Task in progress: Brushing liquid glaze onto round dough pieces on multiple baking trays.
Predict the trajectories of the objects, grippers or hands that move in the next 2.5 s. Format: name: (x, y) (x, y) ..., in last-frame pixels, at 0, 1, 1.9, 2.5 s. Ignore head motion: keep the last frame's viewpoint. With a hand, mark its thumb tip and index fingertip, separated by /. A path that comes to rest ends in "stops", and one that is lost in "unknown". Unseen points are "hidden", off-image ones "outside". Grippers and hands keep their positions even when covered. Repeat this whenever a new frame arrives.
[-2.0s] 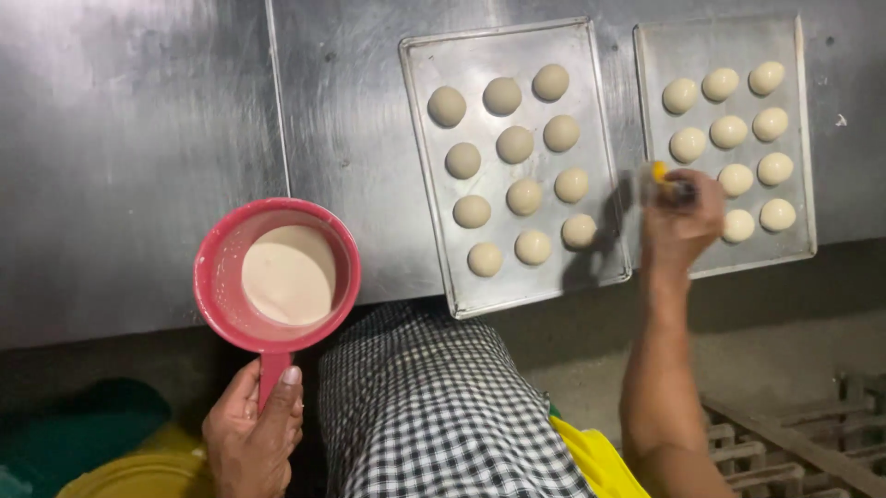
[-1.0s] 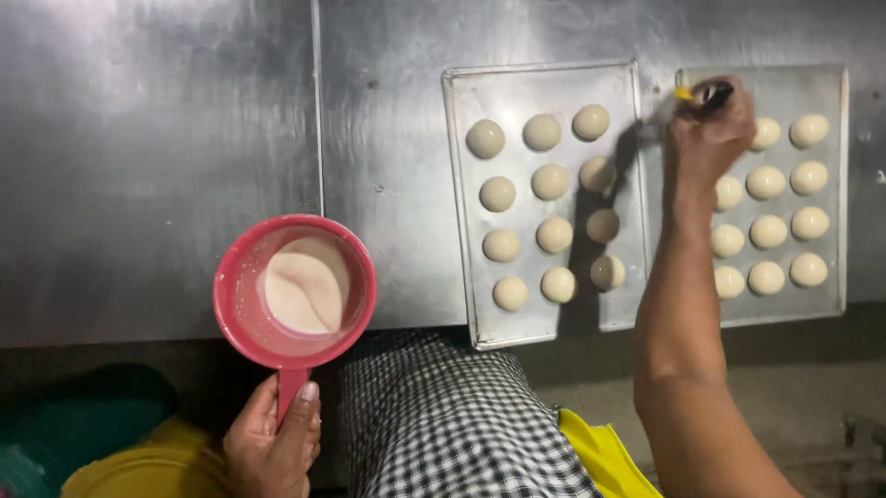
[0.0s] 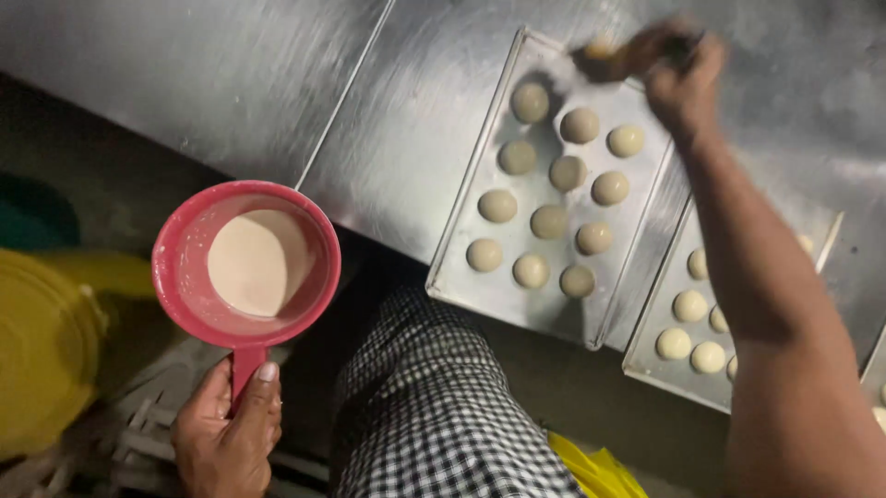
pink plastic dipper: (246, 264) (322, 273) (348, 265) (419, 331)
yellow and black brush: (630, 55) (542, 303) (538, 128) (500, 338)
left hand: (270, 366)/(269, 356) (360, 354)/(357, 347) (367, 357)/(367, 358) (419, 415)/(413, 422)
right hand: (641, 72)/(623, 72) (587, 307)/(565, 289) (545, 140)/(541, 123) (508, 350)/(524, 328)

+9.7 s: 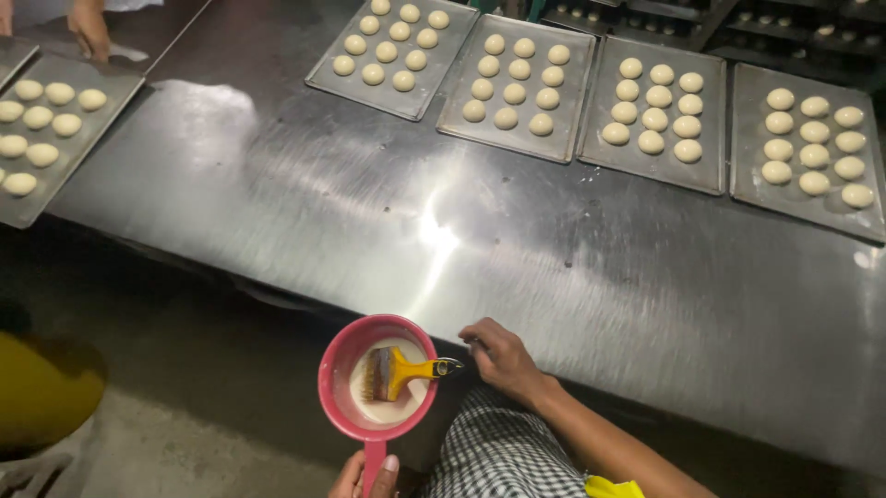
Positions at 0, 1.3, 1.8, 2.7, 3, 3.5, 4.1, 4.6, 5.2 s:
pink plastic dipper: (378, 378) (89, 401) outside outside outside outside outside outside outside
yellow and black brush: (404, 372) outside outside outside outside outside outside (26, 217) (118, 185)
left hand: (390, 462)/(382, 452) (108, 463)/(122, 460) outside outside outside outside outside outside outside
right hand: (477, 344)/(466, 335) outside outside outside outside outside outside (32, 207)/(38, 205) (116, 175)/(123, 171)

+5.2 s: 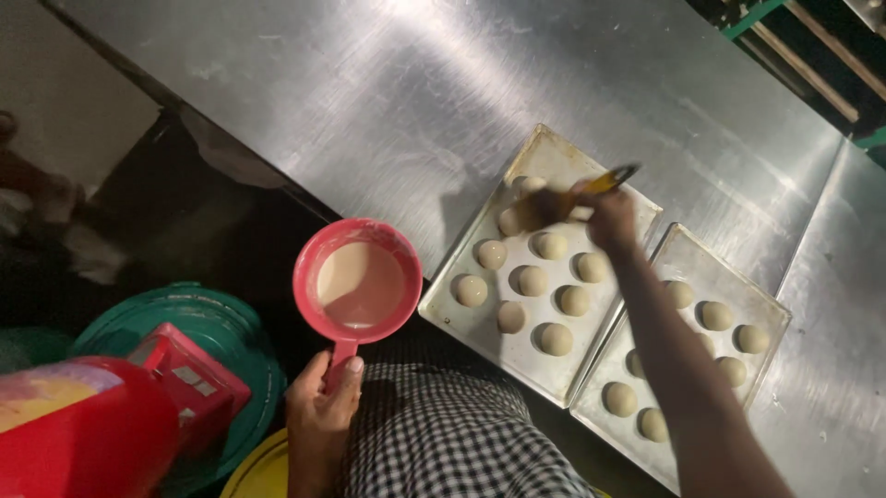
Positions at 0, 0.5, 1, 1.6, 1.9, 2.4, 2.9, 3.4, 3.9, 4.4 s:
pink plastic dipper: (357, 281) (374, 267) (402, 256) (415, 235) (450, 229) (445, 239) (463, 229) (467, 227) (490, 217) (473, 217)
yellow and black brush: (570, 199) (576, 261) (629, 257) (674, 287) (612, 359) (718, 244) (724, 323) (838, 257) (701, 242) (820, 267)
left hand: (358, 360)/(353, 379) (372, 345)/(365, 366) (394, 336)/(387, 353) (409, 319)/(404, 324) (440, 309)/(435, 311) (437, 326)/(434, 328) (450, 314)/(445, 317) (449, 308)/(446, 306) (455, 291)/(453, 280) (432, 290)/(431, 284)
right hand: (581, 191)/(581, 185) (588, 283)/(580, 271) (644, 259)/(637, 251) (676, 308)/(675, 301) (633, 381)/(628, 358) (733, 271)/(737, 266) (746, 325)/(744, 317) (841, 254)/(856, 255) (710, 247)/(724, 240) (829, 270)/(833, 266)

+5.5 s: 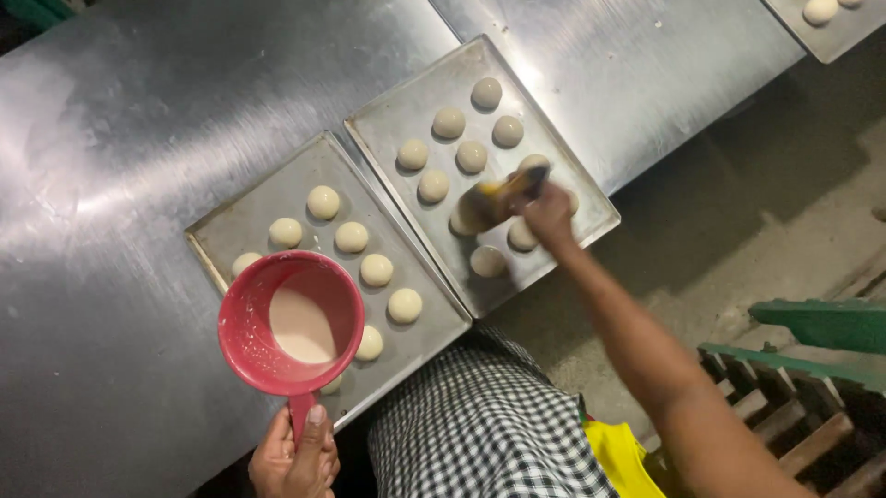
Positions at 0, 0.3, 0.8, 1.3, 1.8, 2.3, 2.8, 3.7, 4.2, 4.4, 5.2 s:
pink plastic dipper: (291, 324) (297, 333) (288, 338) (276, 329) (252, 339) (240, 345) (243, 353) (230, 357) (224, 365) (219, 375) (228, 361)
yellow and black brush: (500, 196) (596, 141) (579, 205) (467, 295) (530, 232) (418, 335) (425, 274) (322, 290) (481, 118) (341, 222) (458, 103)
left hand: (318, 412)/(322, 410) (323, 418)/(326, 412) (317, 426)/(320, 422) (307, 415)/(307, 425) (283, 422)/(284, 435) (273, 429)/(277, 438) (279, 433)/(285, 445) (272, 429)/(282, 439) (273, 437)/(280, 439) (271, 444)/(272, 433) (283, 424)/(290, 420)
right hand: (508, 197)/(512, 180) (599, 142)/(601, 131) (583, 202)/(592, 191) (479, 310)/(471, 293) (524, 238)/(530, 227) (425, 343)/(423, 324) (448, 289)/(423, 280) (350, 305)/(316, 297) (472, 121)/(473, 113) (360, 228)/(338, 220) (471, 119)/(465, 107)

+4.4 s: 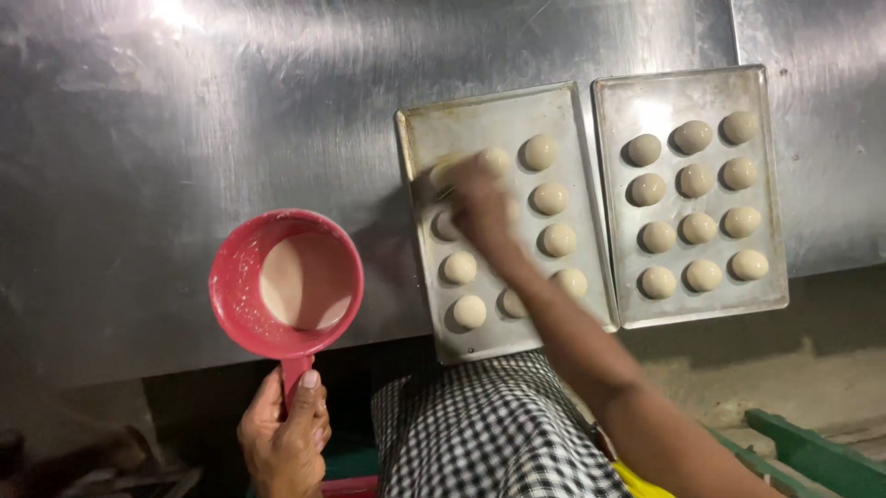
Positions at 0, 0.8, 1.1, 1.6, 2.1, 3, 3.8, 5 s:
pink plastic dipper: (287, 285) (301, 276) (331, 288) (378, 280) (454, 305) (398, 325) (317, 308) (299, 381)
yellow and black brush: (450, 180) (641, 122) (424, 202) (425, 255) (575, 161) (540, 73) (504, 149) (502, 333)
left hand: (312, 376)/(313, 361) (331, 363)/(334, 358) (365, 368)/(365, 366) (392, 364)/(390, 364) (432, 385)/(429, 382) (435, 404)/(431, 389) (354, 391)/(350, 379) (359, 458)/(362, 464)
right hand: (464, 195)/(449, 177) (642, 145)/(646, 131) (444, 228)/(433, 205) (433, 269)/(432, 242) (572, 171)/(594, 158) (534, 74)/(536, 57) (516, 138)/(511, 126) (536, 330)/(523, 332)

